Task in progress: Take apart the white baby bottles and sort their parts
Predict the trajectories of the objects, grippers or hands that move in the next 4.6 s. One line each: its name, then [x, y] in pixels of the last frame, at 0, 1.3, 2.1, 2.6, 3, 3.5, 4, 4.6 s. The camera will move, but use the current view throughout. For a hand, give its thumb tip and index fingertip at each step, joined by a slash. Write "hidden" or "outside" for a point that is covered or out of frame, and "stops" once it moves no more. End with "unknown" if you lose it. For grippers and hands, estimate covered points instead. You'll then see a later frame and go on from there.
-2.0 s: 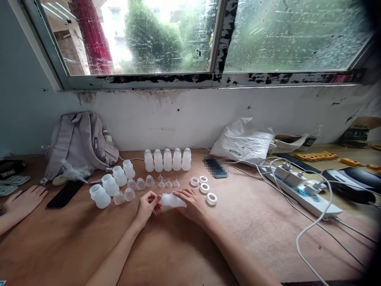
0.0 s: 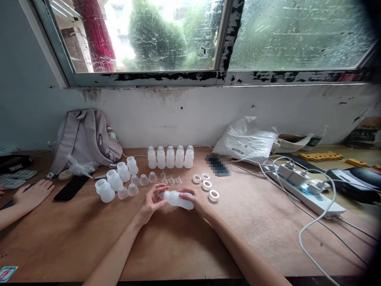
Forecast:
white baby bottle: [182, 201] [185, 189] [188, 188] [189, 193] [187, 191] [174, 193] [146, 160] [144, 161]
white collar with clear nipple: [166, 195] [173, 181] [172, 184] [176, 192] [174, 189] [164, 183] hidden hidden
clear dome cap: [153, 178] [154, 178] [168, 184] [171, 191] [170, 188] [161, 180] [142, 149] [142, 151]
left hand: [167, 200]/[165, 185] [158, 179]/[154, 172] [170, 190]/[168, 184] [176, 198]/[175, 187] [174, 193]/[173, 182] [166, 183]/[164, 175] [147, 152]/[143, 146] [146, 154]/[141, 145]
right hand: [179, 195]/[177, 194] [187, 183]/[188, 186] [190, 182]/[192, 184] [195, 182]/[194, 188] [193, 183]/[192, 189] [175, 197]/[173, 187] [176, 195]/[174, 191] [176, 196]/[173, 192]

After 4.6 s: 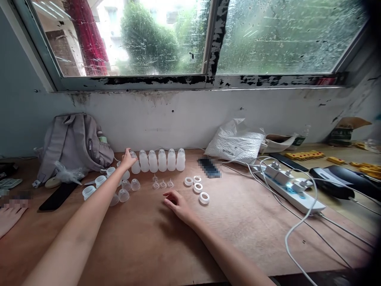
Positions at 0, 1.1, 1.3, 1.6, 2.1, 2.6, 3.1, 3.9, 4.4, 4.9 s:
clear dome cap: [135, 184] [158, 184] [148, 183] [141, 185] stops
white collar ring: [189, 181] [189, 181] [189, 181] [189, 181] [182, 182] [181, 181] [177, 194] [176, 195] [174, 194] [172, 192]
clear silicone nipple: [170, 184] [170, 184] [170, 184] [170, 184] [170, 184] [168, 186] [165, 189] [175, 195] [172, 194] [171, 193]
left hand: [137, 159]/[132, 149] [155, 183]/[154, 179] [149, 183]/[146, 178] [144, 185]/[140, 177] [173, 194]/[174, 186] [175, 198]/[178, 192] [162, 193]/[168, 192] [174, 194]/[177, 192] [172, 192]/[173, 193] [172, 192]/[172, 190]
right hand: [165, 200]/[164, 197] [169, 196]/[168, 186] [171, 193]/[170, 185] [185, 188]/[187, 179] [181, 186]/[181, 182] [180, 185]/[183, 176] [177, 198]/[176, 192] [180, 184]/[178, 187] [174, 191]/[173, 193] [173, 192]/[172, 190]

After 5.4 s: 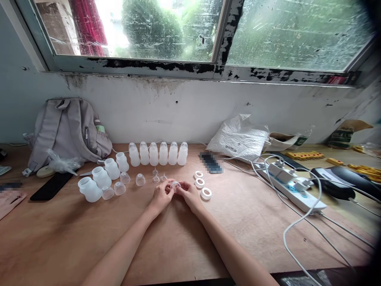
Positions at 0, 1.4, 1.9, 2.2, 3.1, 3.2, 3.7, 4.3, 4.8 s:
white baby bottle: [122, 162] [122, 162] [122, 162] [122, 162] [122, 162] [122, 162] [122, 162] [122, 163] [147, 177]
white collar ring: [176, 187] [175, 188] [174, 189] [171, 184] [171, 189] [169, 187] [171, 186] [176, 185] [181, 177]
clear silicone nipple: [175, 188] [175, 188] [173, 188] [170, 184] [170, 189] [168, 187] [170, 186] [173, 186] [179, 178]
left hand: [174, 188]/[176, 182] [172, 189]/[174, 185] [172, 185]/[173, 185] [169, 181]/[171, 181] [174, 190]/[172, 184] [173, 188]/[172, 182] [172, 188]/[171, 184] [124, 156]/[123, 156] [147, 166]/[148, 165]
right hand: [176, 186]/[176, 184] [176, 187]/[177, 189] [176, 185]/[175, 187] [178, 183]/[174, 181] [177, 185]/[175, 185] [175, 186]/[173, 182] [173, 192]/[171, 184] [175, 188]/[175, 180] [182, 182]/[184, 174]

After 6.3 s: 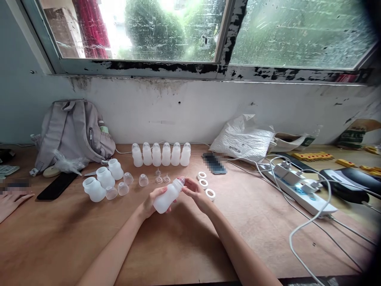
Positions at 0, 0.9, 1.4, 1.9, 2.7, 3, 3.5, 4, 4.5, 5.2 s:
clear dome cap: [143, 180] [143, 180] [143, 180] [143, 180] [143, 180] [143, 180] [143, 180] [143, 180] [143, 180] [152, 180]
white baby bottle: [166, 199] [164, 192] [168, 198] [171, 198] [172, 205] [173, 202] [168, 186] [168, 186] [168, 188] [184, 181]
white collar ring: [178, 184] [173, 178] [178, 184] [179, 184] [180, 189] [180, 187] [167, 177] stops
clear silicone nipple: [182, 181] [175, 173] [181, 180] [182, 180] [183, 184] [184, 183] [167, 172] [168, 172] [168, 173] [164, 177]
left hand: [168, 187]/[175, 194] [168, 188]/[167, 182] [174, 192]/[176, 191] [180, 200]/[179, 195] [178, 203]/[181, 202] [182, 205]/[180, 199] [172, 192]/[167, 179] [174, 188]/[165, 173] [149, 181]/[146, 172] [152, 182]/[149, 174]
right hand: [182, 187]/[179, 180] [185, 184]/[181, 173] [181, 186]/[176, 178] [184, 185]/[181, 178] [183, 187]/[177, 180] [183, 187]/[178, 180] [184, 182]/[180, 177] [196, 178]/[194, 175] [172, 197]/[174, 180] [187, 182]/[190, 176]

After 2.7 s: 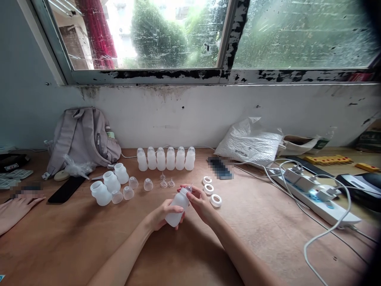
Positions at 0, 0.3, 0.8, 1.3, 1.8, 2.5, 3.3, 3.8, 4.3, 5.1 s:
clear dome cap: [148, 184] [148, 184] [148, 184] [148, 184] [148, 185] [157, 184] [171, 200] [173, 203] [162, 189] [130, 152]
white baby bottle: [177, 211] [177, 208] [172, 191] [172, 190] [172, 192] [189, 185] [192, 196] [192, 197] [178, 191] [132, 163]
white collar ring: [185, 194] [185, 192] [172, 181] [172, 182] [172, 182] [174, 182] [177, 198] [179, 201] [167, 190] hidden
clear silicone nipple: [188, 189] [189, 188] [172, 176] [172, 176] [172, 178] [169, 182] [172, 199] [173, 203] hidden hidden
left hand: [183, 209]/[186, 208] [187, 210]/[185, 204] [177, 197]/[172, 183] [178, 193]/[169, 177] [154, 185]/[151, 176] [157, 187]/[154, 179] [177, 208]/[173, 196] [177, 210]/[176, 198] [161, 189]/[159, 182] [132, 151]/[133, 148]
right hand: [187, 192]/[182, 185] [188, 192]/[183, 185] [188, 187]/[185, 182] [201, 183]/[199, 179] [177, 202]/[178, 184] [192, 187]/[195, 180] [199, 187]/[197, 187] [199, 189]/[196, 187] [187, 187]/[183, 186] [182, 191]/[182, 192]

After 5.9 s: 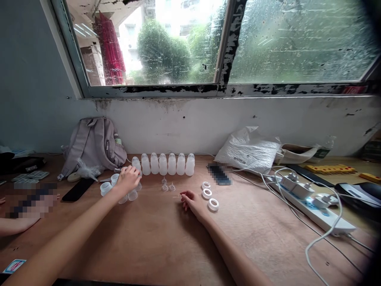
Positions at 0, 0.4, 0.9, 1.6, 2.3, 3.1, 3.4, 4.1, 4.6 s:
white collar ring: [213, 204] [213, 204] [213, 204] [202, 200] [175, 193] [178, 192] [177, 192] [179, 191] [181, 193]
clear silicone nipple: [172, 188] [172, 188] [173, 196] [174, 195] [172, 193] [176, 195] [176, 195] [178, 193] [181, 195]
left hand: [141, 176]/[140, 176] [135, 194]/[136, 191] [141, 195]/[144, 189] [177, 195]/[175, 186] [174, 190]/[175, 189] [174, 189]/[176, 189] [175, 191]/[176, 191] [177, 193]/[179, 189] [179, 197]/[181, 193]
right hand: [182, 195]/[180, 195] [171, 199]/[169, 188] [178, 202]/[172, 195] [201, 202]/[204, 193] [176, 198]/[174, 192] [178, 190]/[176, 191] [177, 190]/[176, 191] [178, 190]/[180, 189] [182, 194]/[184, 194]

